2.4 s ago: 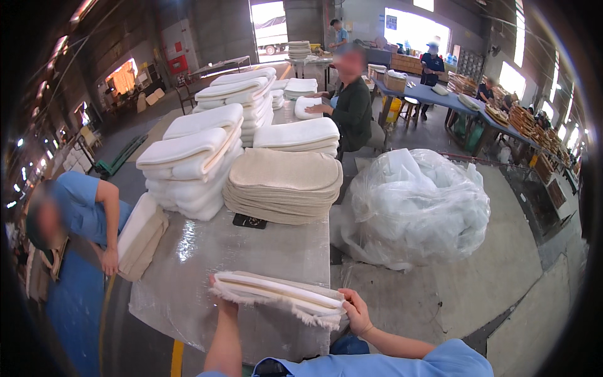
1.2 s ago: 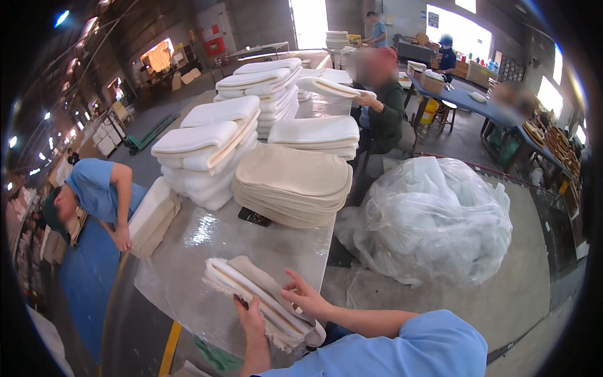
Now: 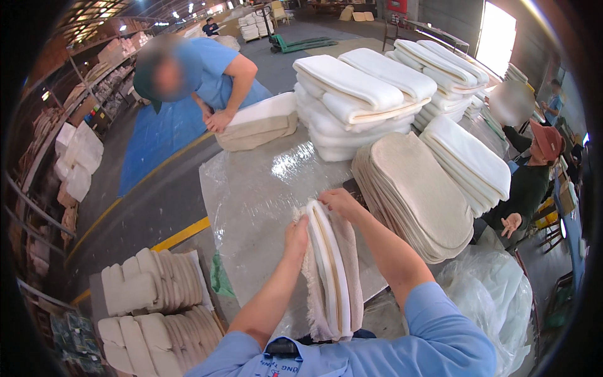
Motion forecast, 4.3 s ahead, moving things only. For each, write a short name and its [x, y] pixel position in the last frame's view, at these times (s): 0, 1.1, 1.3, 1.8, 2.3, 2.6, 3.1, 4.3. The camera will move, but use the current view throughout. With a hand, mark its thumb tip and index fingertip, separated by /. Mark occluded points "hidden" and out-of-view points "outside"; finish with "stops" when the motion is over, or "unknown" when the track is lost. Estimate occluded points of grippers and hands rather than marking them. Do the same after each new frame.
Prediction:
padded panel in beige fabric cover: [331, 271] [340, 269] [335, 263] [340, 256] [345, 260] [351, 264] [342, 275] [325, 273]
left hand: [306, 214]/[310, 217] [307, 207]/[317, 207] [307, 211]/[315, 211] [317, 206]/[321, 208] [320, 216]/[315, 209] [350, 305]/[341, 291] [336, 279]/[318, 255] [292, 208]/[299, 209]
right hand: [320, 192]/[320, 199] [323, 197]/[321, 201] [322, 201]/[320, 205] [330, 199]/[327, 197] [324, 201]/[321, 197] [343, 192]/[342, 191] [336, 201]/[332, 197] [319, 203]/[315, 203]

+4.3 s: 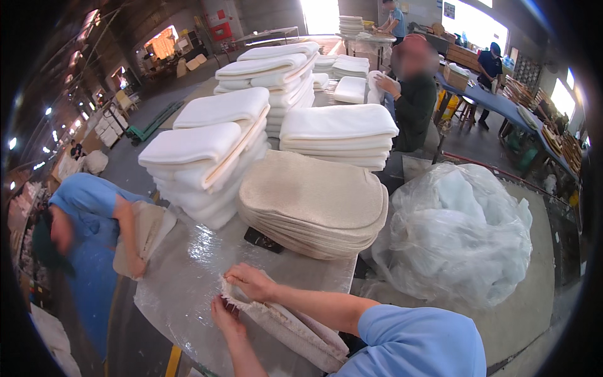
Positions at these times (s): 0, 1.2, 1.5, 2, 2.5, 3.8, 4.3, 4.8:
padded panel in beige fabric cover: [285, 325] [268, 312] [261, 308] [253, 305] [255, 304] [276, 305] [263, 292] [247, 284]
left hand: [215, 294]/[222, 290] [218, 270]/[240, 269] [221, 273]/[239, 268] [218, 285]/[221, 265] [223, 279]/[221, 269] [244, 293]/[258, 286] [244, 270]/[262, 269] [229, 256]/[248, 264]
right hand: [228, 278]/[227, 279] [236, 278]/[240, 282] [236, 279]/[238, 281] [245, 277]/[235, 256] [230, 269]/[230, 269] [236, 270]/[238, 275] [249, 280]/[254, 285] [254, 278]/[256, 279]

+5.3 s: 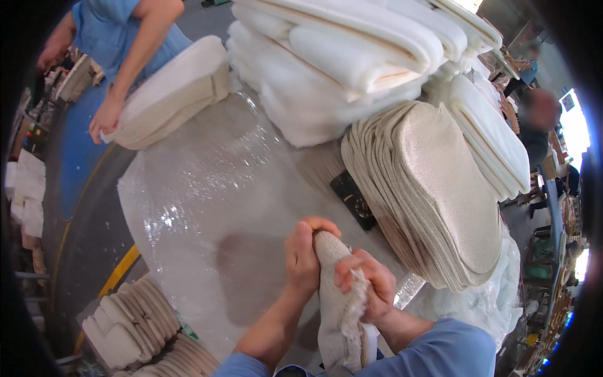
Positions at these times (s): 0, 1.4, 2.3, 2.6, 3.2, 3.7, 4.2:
padded panel in beige fabric cover: [341, 311] [334, 311] [340, 319] [341, 319] [345, 304] [340, 307] [326, 324]
left hand: [302, 224]/[333, 230] [276, 207]/[286, 185] [308, 274]/[308, 252] [319, 270]/[318, 260] [321, 238]/[336, 235] [289, 215]/[311, 226] [249, 228]/[280, 227]
right hand: [350, 286]/[344, 284] [339, 200]/[309, 172] [320, 253]/[322, 254] [324, 249]/[317, 243] [347, 266]/[339, 261] [352, 286]/[336, 289] [290, 280]/[281, 271]

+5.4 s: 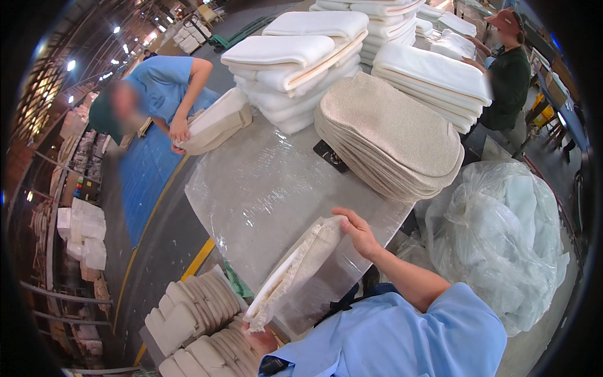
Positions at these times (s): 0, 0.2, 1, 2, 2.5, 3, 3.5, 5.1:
padded panel in beige fabric cover: [294, 270] [294, 272] [298, 273] [291, 269] [276, 260] [285, 257] [284, 281] [290, 266]
left hand: [246, 320]/[249, 309] [242, 320]/[247, 309] [243, 303]/[251, 301] [239, 296]/[246, 293] [231, 294]/[238, 290] [246, 292]/[255, 288] [249, 312]/[279, 264] [308, 209]/[320, 209]
right hand: [342, 219]/[332, 212] [343, 217]/[330, 215] [354, 208]/[337, 226] [345, 206]/[330, 222] [334, 223]/[315, 219] [308, 237]/[304, 230] [334, 199]/[322, 201] [309, 200]/[281, 214]

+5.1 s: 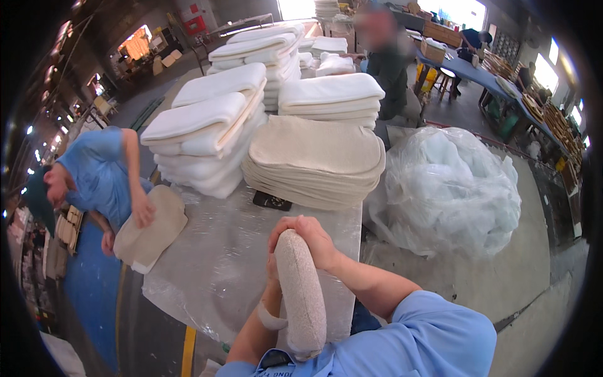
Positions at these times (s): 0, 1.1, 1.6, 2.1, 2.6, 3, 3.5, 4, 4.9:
padded panel in beige fabric cover: [301, 292] [289, 292] [267, 316] [289, 334] [289, 308] [315, 286] [311, 292] [319, 289] [318, 287]
left hand: [284, 240]/[294, 235] [244, 215]/[264, 209] [222, 312]/[233, 306] [231, 372]/[232, 369] [261, 353]/[263, 346] [297, 337]/[305, 330] [297, 312]/[299, 303] [297, 250]/[289, 238] [278, 234]/[289, 234]
right hand: [297, 215]/[273, 246] [291, 226]/[279, 240] [278, 259]/[277, 268] [287, 262]/[281, 267] [304, 245]/[294, 239] [303, 224]/[300, 210] [292, 233]/[291, 217] [295, 216]/[294, 214] [297, 230]/[298, 229]

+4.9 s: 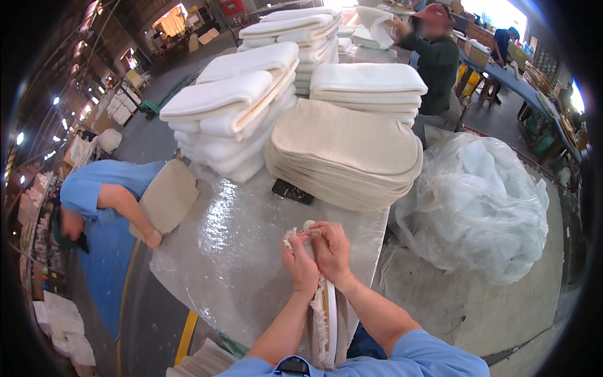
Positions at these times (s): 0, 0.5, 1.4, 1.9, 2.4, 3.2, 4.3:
padded panel in beige fabric cover: [326, 300] [325, 299] [325, 301] [324, 295] [323, 290] [274, 310] [279, 307]
left hand: [293, 235]/[306, 236] [303, 239]/[300, 239] [331, 221]/[326, 228] [315, 238]/[328, 247] [321, 187]/[335, 208] [191, 300]/[195, 294] [210, 347]/[219, 334]
right hand: [316, 233]/[316, 233] [312, 235]/[302, 228] [309, 250]/[307, 248] [315, 256]/[313, 255] [316, 246]/[316, 246] [359, 300]/[341, 290] [349, 236]/[328, 252]

